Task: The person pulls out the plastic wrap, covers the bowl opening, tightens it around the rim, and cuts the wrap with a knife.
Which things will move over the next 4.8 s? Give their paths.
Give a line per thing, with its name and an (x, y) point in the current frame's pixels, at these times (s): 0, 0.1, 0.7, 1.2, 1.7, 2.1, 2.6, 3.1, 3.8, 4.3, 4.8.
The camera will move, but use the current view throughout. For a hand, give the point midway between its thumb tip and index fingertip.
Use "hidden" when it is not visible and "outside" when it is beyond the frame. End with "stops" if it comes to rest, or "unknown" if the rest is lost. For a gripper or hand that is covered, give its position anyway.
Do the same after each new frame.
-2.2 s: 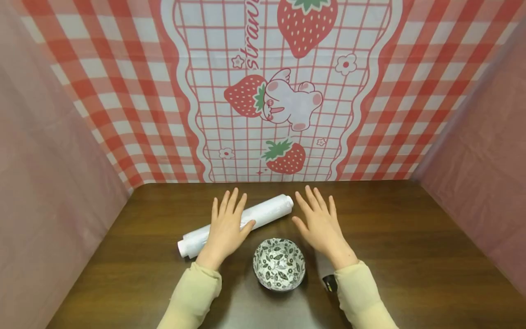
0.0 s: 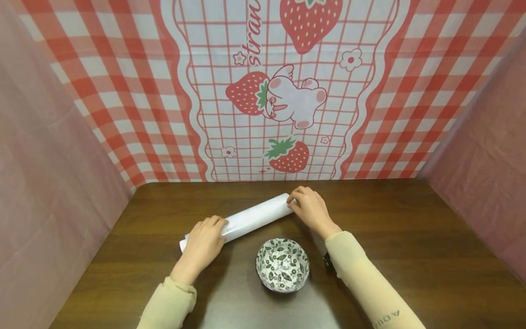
roll of clear plastic wrap: (238, 224) (238, 224) (239, 225) (240, 226) (240, 226) (243, 226) (249, 224) (255, 225) (257, 227) stops
left hand: (232, 229) (232, 229) (229, 231) (227, 233) (229, 234) (231, 234) (234, 231) (239, 224) (236, 219) (234, 216) (234, 211)
right hand: (293, 203) (293, 203) (295, 199) (295, 197) (297, 195) (300, 195) (306, 195) (313, 196) stops

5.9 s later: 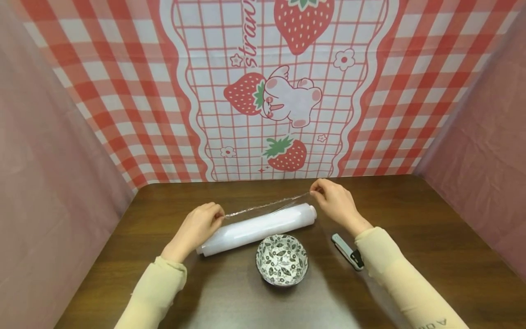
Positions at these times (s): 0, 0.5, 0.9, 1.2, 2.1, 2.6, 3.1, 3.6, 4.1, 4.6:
roll of clear plastic wrap: (256, 229) (257, 229) (257, 230) (257, 229) (259, 232) (262, 235) (266, 234) (269, 234) stops
left hand: (228, 217) (233, 223) (227, 221) (228, 217) (229, 206) (232, 198) (234, 192) (238, 184) (239, 177) (240, 171)
right hand: (315, 191) (315, 191) (316, 191) (317, 190) (321, 186) (327, 184) (332, 181) (336, 175) (340, 170) (342, 165)

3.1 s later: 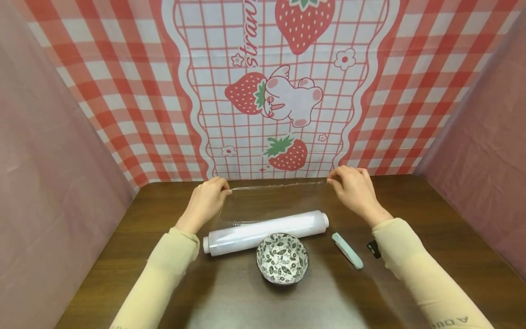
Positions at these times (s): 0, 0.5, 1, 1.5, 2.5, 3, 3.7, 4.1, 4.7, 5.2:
left hand: (235, 191) (238, 183) (240, 176) (241, 170) (244, 165) (244, 161) (245, 155) (243, 160) (237, 173) (236, 174)
right hand: (332, 180) (337, 175) (340, 169) (342, 164) (342, 158) (340, 153) (343, 148) (345, 151) (353, 164) (355, 160)

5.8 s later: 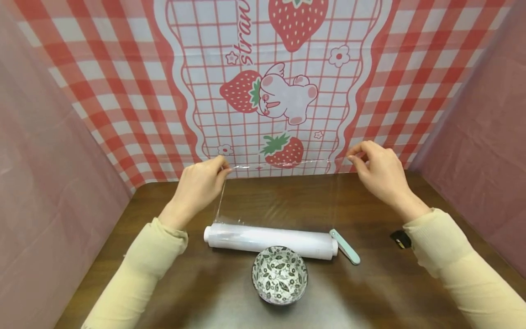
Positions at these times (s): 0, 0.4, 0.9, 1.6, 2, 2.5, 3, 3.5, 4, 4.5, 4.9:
left hand: (234, 170) (230, 180) (224, 196) (219, 228) (215, 250) (214, 271) (217, 290) (215, 303) (219, 311) (223, 309) (227, 301)
right hand: (353, 157) (358, 166) (365, 187) (371, 226) (373, 250) (373, 279) (368, 306) (368, 324) outside (348, 312) (342, 300)

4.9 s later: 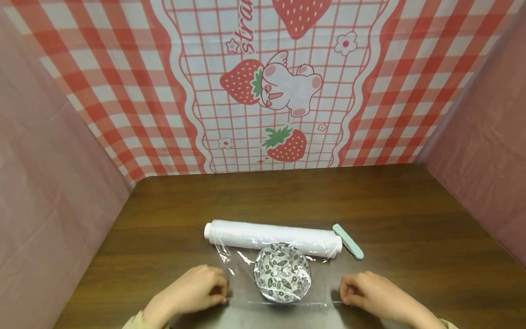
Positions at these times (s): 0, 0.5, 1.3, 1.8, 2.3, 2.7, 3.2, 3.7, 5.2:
left hand: (229, 299) (237, 274) (246, 264) (253, 266) (259, 270) (258, 270) (259, 275) (257, 268) (287, 227)
right hand: (346, 298) (336, 282) (329, 271) (322, 266) (320, 276) (316, 276) (317, 280) (315, 277) (352, 232)

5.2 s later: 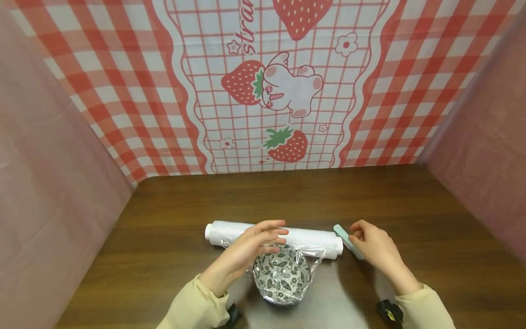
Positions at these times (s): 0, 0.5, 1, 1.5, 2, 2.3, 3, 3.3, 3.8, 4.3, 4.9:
mint green folding knife: (348, 241) (346, 239) (347, 239) (348, 240) (350, 233) (354, 222) (321, 215) (305, 218) (289, 220) stops
left hand: (288, 227) (299, 220) (304, 228) (310, 231) (313, 228) (311, 228) (305, 228) (296, 219) (289, 220) (287, 220) (284, 221)
right hand: (353, 233) (350, 241) (353, 241) (355, 243) (357, 237) (357, 223) (322, 218) (306, 222) (290, 225) stops

